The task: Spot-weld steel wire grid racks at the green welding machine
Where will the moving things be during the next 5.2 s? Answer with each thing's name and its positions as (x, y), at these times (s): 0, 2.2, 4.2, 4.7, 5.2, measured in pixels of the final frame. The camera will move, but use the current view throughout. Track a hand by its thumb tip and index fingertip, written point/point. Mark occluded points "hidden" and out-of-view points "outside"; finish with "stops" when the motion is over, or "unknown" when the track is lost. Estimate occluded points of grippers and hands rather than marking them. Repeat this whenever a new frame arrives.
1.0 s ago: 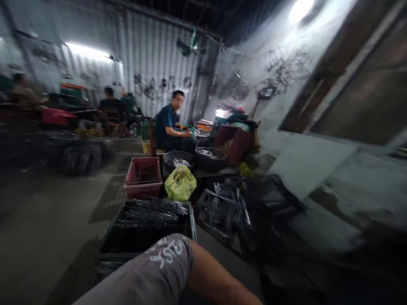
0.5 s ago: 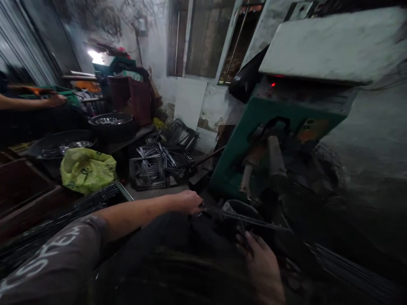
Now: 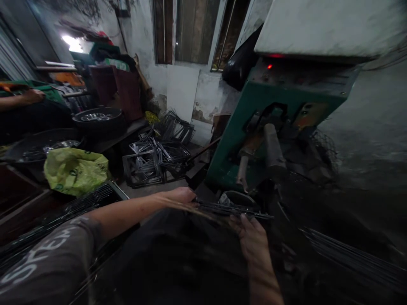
steel wire grid rack: (230, 212) (238, 202) (239, 203) (237, 203) (250, 216)
left hand: (197, 206)/(190, 204) (211, 197)/(208, 198) (209, 199)/(203, 200) (209, 199)/(202, 201) (219, 210)/(212, 210)

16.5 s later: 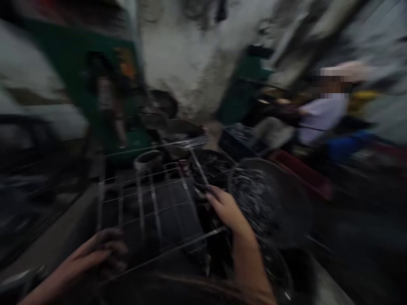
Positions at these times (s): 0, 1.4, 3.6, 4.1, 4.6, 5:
steel wire grid rack: (156, 203) (149, 219) (131, 199) (121, 210) (122, 210) (117, 209)

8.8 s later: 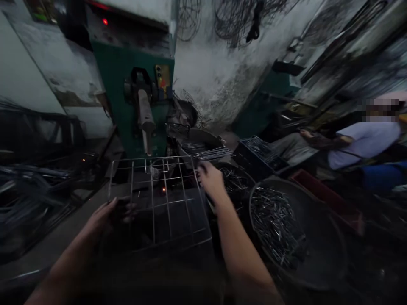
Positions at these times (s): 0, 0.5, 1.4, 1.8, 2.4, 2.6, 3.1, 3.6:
steel wire grid rack: (159, 202) (164, 217) (158, 210) (158, 209) (157, 197) (157, 193) (158, 188) (156, 191)
small bent wire clip: hidden hidden hidden (153, 179) (150, 166) (150, 163) (151, 161) (143, 162)
left hand: (122, 199)/(130, 198) (128, 210)/(132, 213) (121, 210)/(132, 211) (121, 211)/(133, 212) (122, 200)/(133, 198) (122, 196)/(133, 194) (124, 188)/(135, 187) (123, 193)/(132, 191)

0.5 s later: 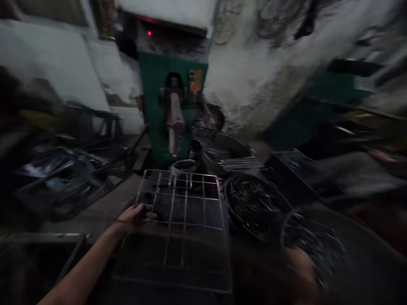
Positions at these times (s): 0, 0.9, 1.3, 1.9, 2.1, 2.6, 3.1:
steel wire grid rack: (178, 220) (173, 211) (174, 210) (174, 199) (175, 194) (176, 189) (174, 192)
small bent wire clip: hidden hidden (173, 180) (171, 167) (172, 164) (172, 162) (165, 162)
left hand: (147, 205)/(150, 209) (141, 204)/(150, 207) (141, 205)/(151, 208) (144, 195)/(153, 195) (144, 191)/(153, 191) (146, 184)/(156, 185) (145, 189)/(153, 188)

